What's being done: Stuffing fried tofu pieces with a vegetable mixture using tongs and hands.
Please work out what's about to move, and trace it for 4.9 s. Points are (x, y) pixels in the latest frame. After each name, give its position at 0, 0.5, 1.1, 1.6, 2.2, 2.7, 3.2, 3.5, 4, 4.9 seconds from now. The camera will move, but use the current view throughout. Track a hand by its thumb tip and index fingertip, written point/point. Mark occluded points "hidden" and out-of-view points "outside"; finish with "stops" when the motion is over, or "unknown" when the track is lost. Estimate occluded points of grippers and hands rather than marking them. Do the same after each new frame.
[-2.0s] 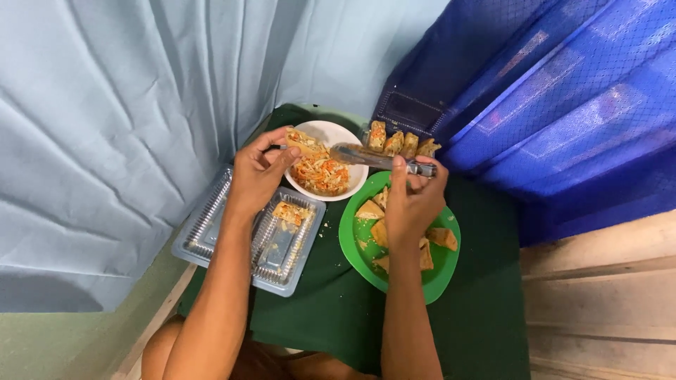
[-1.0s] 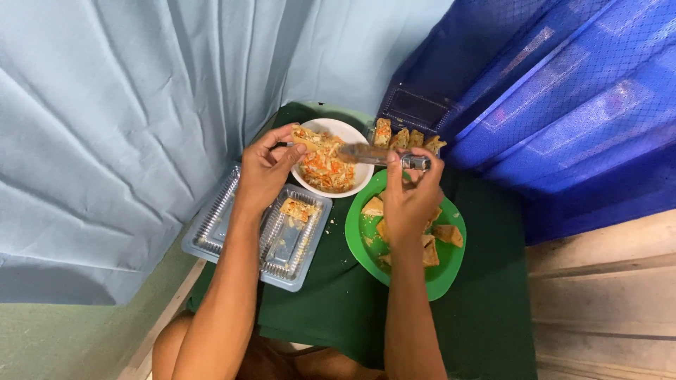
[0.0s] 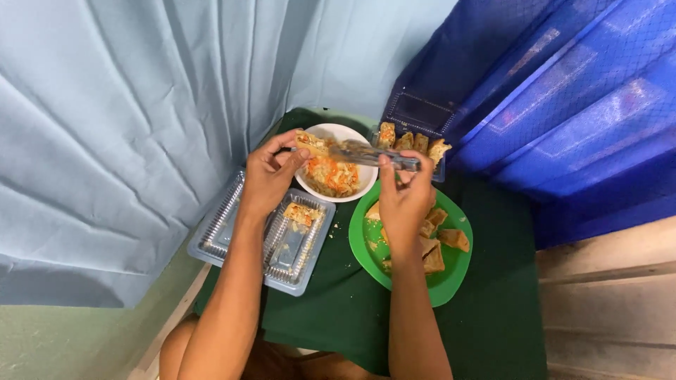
metal tongs: (374, 157) (400, 166) (396, 165) (388, 165) (388, 168) (382, 169) (388, 170) (400, 166) (393, 168) (382, 168)
right hand: (386, 157)/(403, 152) (417, 166)/(430, 167) (415, 159)/(429, 154) (399, 163)/(414, 158) (427, 171)/(439, 168) (397, 167)/(414, 166) (409, 167)/(424, 164) (436, 172)/(452, 169) (429, 175)/(446, 169) (421, 168)/(427, 170)

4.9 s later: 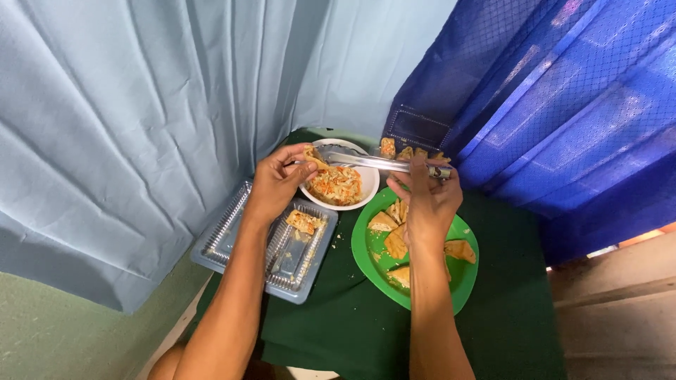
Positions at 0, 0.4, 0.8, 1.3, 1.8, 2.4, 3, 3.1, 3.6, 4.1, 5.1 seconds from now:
metal tongs: (383, 163) (390, 160) (389, 163) (370, 173) (388, 167) (370, 173) (379, 177) (388, 172) (405, 176) (400, 175) (406, 168)
right hand: (422, 160)/(427, 164) (434, 157)/(441, 161) (405, 152)/(421, 150) (397, 156)/(408, 163) (401, 163)/(417, 158) (392, 164)/(403, 165) (390, 169)/(408, 168) (403, 166)/(419, 168) (419, 168)/(432, 168) (412, 166)/(427, 169) (444, 169)/(454, 172)

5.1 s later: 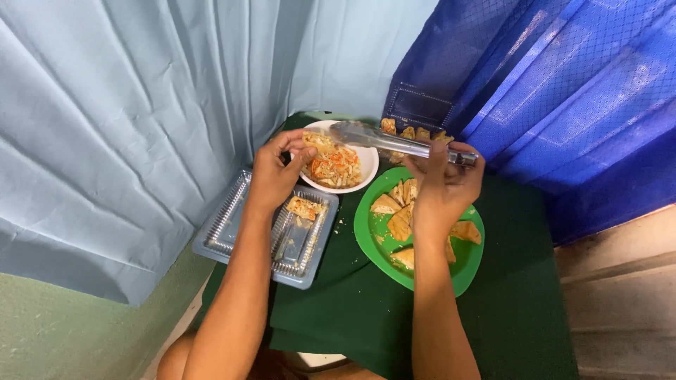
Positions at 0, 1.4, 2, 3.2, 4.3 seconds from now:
metal tongs: (402, 145) (382, 152) (388, 142) (392, 147) (383, 154)
right hand: (442, 144)/(453, 147) (389, 146)/(407, 145) (432, 142)/(440, 146) (434, 145)/(444, 150) (423, 147)/(430, 152)

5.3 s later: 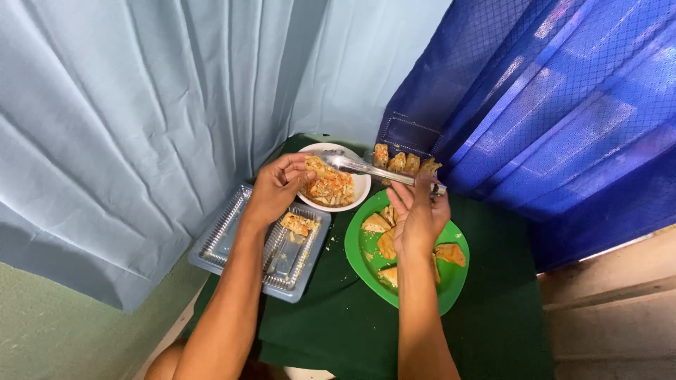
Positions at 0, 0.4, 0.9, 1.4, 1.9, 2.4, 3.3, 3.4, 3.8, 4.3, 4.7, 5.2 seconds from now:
metal tongs: (382, 173) (378, 177) (386, 174) (386, 173) (395, 177) (370, 180) (394, 171) (393, 169) (384, 168) (388, 178) stops
right hand: (426, 174)/(425, 181) (417, 176)/(416, 183) (430, 175)/(428, 180) (429, 174)/(427, 180) (422, 174)/(435, 180) (384, 174)/(400, 173) (425, 172)/(437, 175) (429, 169)/(437, 173) (424, 172)/(432, 171) (418, 179)/(435, 174) (412, 180)/(431, 172) (412, 180)/(434, 175)

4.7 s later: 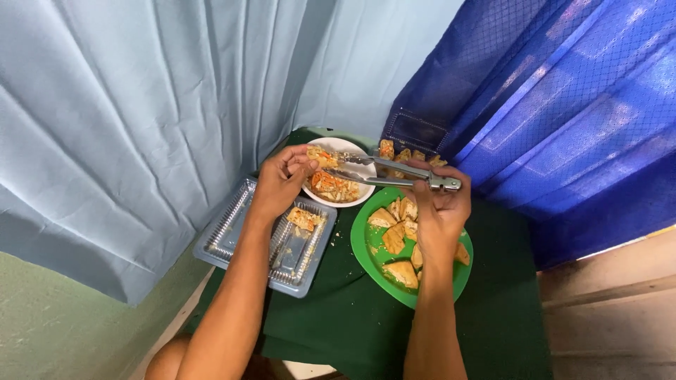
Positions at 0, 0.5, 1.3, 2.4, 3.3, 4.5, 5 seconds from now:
metal tongs: (393, 173) (397, 175) (406, 166) (364, 168) (396, 155) stops
right hand: (419, 177)/(439, 169) (420, 177)/(441, 172) (448, 171)/(448, 173) (381, 156)/(392, 158) (412, 144)/(422, 144) (440, 156)/(447, 160) (441, 158)/(445, 162)

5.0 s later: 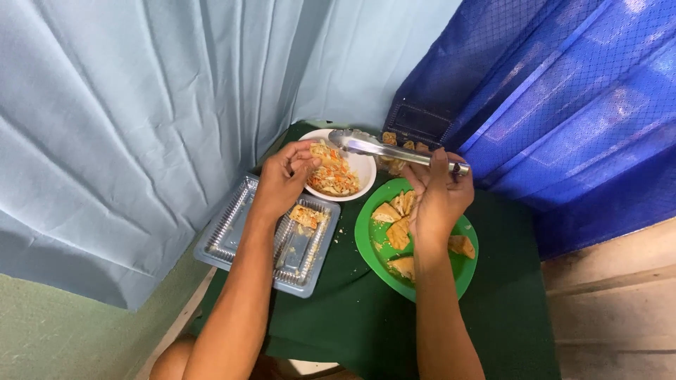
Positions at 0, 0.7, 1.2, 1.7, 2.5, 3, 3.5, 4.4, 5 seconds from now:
metal tongs: (398, 153) (381, 160) (380, 162) (406, 156) (399, 155) (377, 165) (402, 162) (395, 165) (392, 159)
right hand: (443, 152)/(447, 156) (394, 151)/(405, 149) (393, 154)/(402, 153) (445, 152)/(451, 156) (448, 158)/(443, 162) (417, 162)/(413, 171) (441, 159)/(446, 168) (421, 157)/(432, 157) (432, 156)/(438, 158)

